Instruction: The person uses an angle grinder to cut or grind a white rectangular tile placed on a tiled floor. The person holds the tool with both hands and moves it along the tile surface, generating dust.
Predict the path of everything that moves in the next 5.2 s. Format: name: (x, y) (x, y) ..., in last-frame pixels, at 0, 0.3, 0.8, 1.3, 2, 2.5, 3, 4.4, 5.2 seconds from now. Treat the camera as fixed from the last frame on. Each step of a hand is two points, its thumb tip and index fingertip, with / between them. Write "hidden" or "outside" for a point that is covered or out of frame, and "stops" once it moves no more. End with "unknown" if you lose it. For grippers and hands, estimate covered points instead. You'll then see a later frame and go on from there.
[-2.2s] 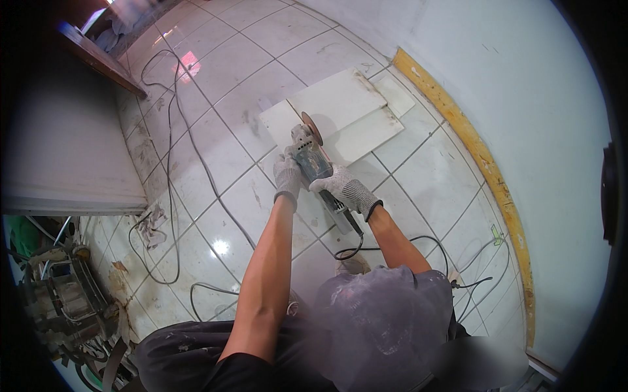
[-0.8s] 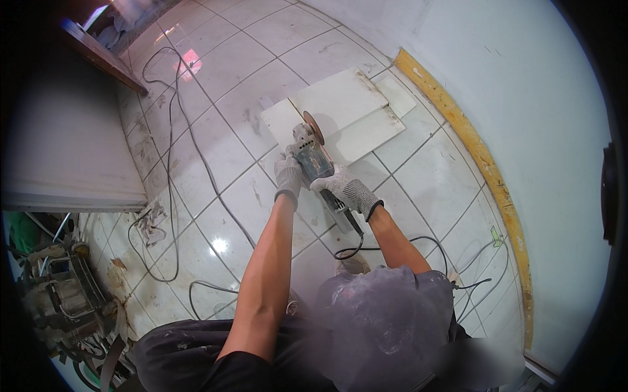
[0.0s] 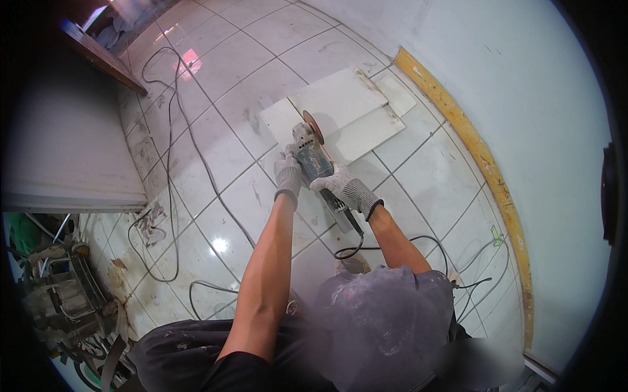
angle grinder: (313, 159) (312, 158) (314, 158) (316, 154) (406, 153) (415, 158) (412, 159) (405, 162) (353, 170)
left hand: (288, 145)/(296, 156) (287, 145)/(295, 156) (288, 145)/(296, 156) (290, 145)/(297, 157) (284, 145)/(287, 154) (284, 153)/(266, 138) (265, 126)/(257, 107) (283, 140)/(285, 146) (293, 153)/(296, 163)
right hand: (313, 186)/(321, 175) (313, 187)/(321, 175) (314, 187)/(322, 175) (315, 184)/(321, 169) (393, 178)/(395, 171) (404, 181)/(404, 176) (400, 180)/(400, 175) (394, 183)/(394, 180) (348, 197)/(351, 184)

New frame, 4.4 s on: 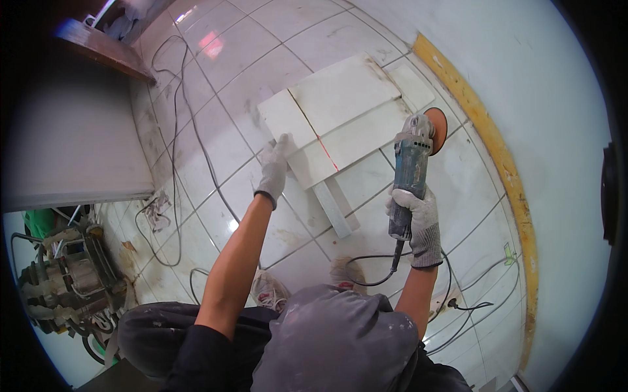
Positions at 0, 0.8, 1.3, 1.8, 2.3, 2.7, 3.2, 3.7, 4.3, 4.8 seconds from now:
angle grinder: (411, 169) (352, 172) (314, 169) stops
left hand: (282, 134)/(288, 139) (294, 148)/(299, 157) (298, 151)/(300, 152) (300, 147)/(301, 152) (298, 149)/(298, 154) (298, 149)/(299, 154) (298, 151)/(299, 154) (296, 152)/(298, 154) (298, 153)/(299, 153) (298, 160)/(300, 154)
right hand: (395, 192)/(397, 187) (343, 203)/(350, 186) (314, 206)/(326, 186) (312, 202)/(323, 184) (313, 201)/(325, 187) (313, 201)/(325, 189) (314, 202)/(325, 188) (313, 202)/(326, 186) stops

